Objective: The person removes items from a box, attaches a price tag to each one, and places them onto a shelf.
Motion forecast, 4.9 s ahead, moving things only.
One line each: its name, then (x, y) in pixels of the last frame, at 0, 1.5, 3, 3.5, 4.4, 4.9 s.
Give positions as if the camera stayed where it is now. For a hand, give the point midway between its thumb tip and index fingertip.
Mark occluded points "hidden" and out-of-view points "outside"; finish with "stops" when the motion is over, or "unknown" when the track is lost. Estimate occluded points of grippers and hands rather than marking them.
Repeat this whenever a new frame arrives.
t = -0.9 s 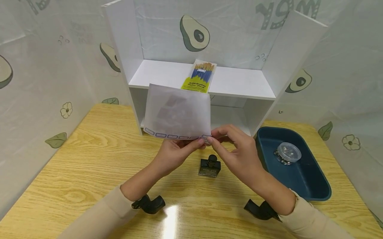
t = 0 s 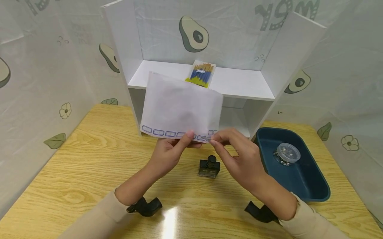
white sheet of price labels: (181, 109) (162, 165) (166, 172) stops
small blue-bordered price sticker: (212, 138) (218, 148) (210, 175) stops
left hand: (198, 131) (157, 160) (204, 163) (211, 170) stops
right hand: (216, 143) (228, 153) (218, 177) (216, 179) (214, 179) (218, 178)

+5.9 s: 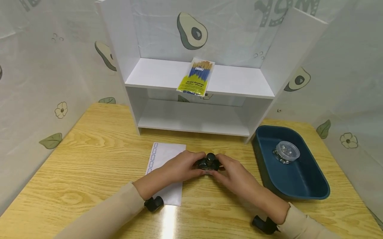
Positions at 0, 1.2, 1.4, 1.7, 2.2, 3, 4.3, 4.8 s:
black perfume bottle: (208, 165) (207, 165) (207, 165) (207, 165) (205, 164) (183, 123) (172, 117) (172, 117)
small blue-bordered price sticker: (207, 173) (207, 172) (207, 172) (207, 172) (204, 171) (183, 127) (172, 122) (172, 122)
left hand: (209, 170) (153, 114) (135, 102) (136, 96) (136, 100) stops
right hand: (213, 167) (216, 167) (216, 167) (216, 167) (213, 166) (193, 125) (182, 118) (182, 118)

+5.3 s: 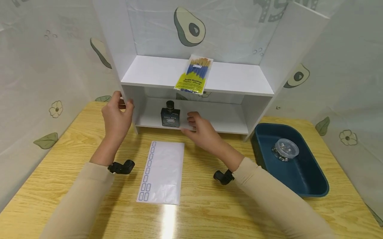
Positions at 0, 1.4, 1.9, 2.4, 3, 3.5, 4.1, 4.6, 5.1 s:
clear round tub of metal pins: (285, 151) (285, 150) (283, 150) (281, 147) (270, 142) (232, 168) (215, 177) stops
right hand: (189, 123) (288, 141) (285, 147) (283, 145) (271, 142) (232, 166) (215, 176) stops

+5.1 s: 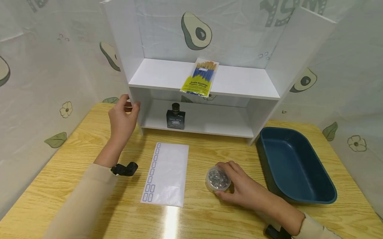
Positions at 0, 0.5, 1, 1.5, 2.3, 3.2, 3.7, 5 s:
white sheet of price labels: (166, 173) (166, 173) (166, 173) (167, 172) (185, 146) (201, 121) (189, 131) (184, 133)
small blue-bordered price sticker: (152, 189) (152, 189) (152, 189) (153, 188) (182, 175) (222, 142) (216, 145) (215, 146)
left hand: (141, 100) (142, 131) (165, 149) (163, 151) (166, 131) (199, 140) (218, 150) (217, 151)
right hand: (218, 179) (219, 179) (219, 179) (218, 179) (228, 159) (235, 146) (230, 145) (222, 150)

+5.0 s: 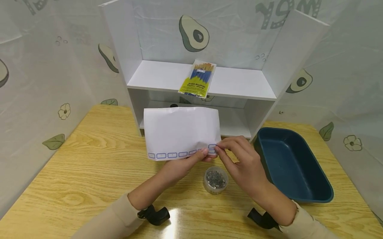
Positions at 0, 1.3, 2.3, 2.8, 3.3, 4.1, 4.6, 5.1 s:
white sheet of price labels: (182, 133) (167, 153) (169, 155) stops
small blue-bordered price sticker: (212, 146) (217, 153) (218, 159) (223, 167) (224, 179) (216, 194) stops
left hand: (214, 151) (188, 164) (190, 177) (200, 178) (215, 179) (219, 181) stops
right hand: (220, 150) (225, 157) (227, 162) (231, 169) (233, 181) (224, 197) stops

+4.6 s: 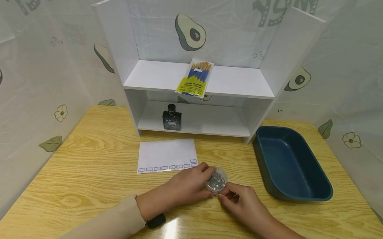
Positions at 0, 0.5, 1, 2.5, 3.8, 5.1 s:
clear round tub of metal pins: (216, 181) (216, 181) (216, 181) (215, 179) (225, 144) (226, 122)
left hand: (218, 182) (218, 182) (218, 181) (216, 180) (133, 112) (135, 106)
right hand: (223, 197) (224, 197) (223, 192) (220, 180) (232, 144) (234, 121)

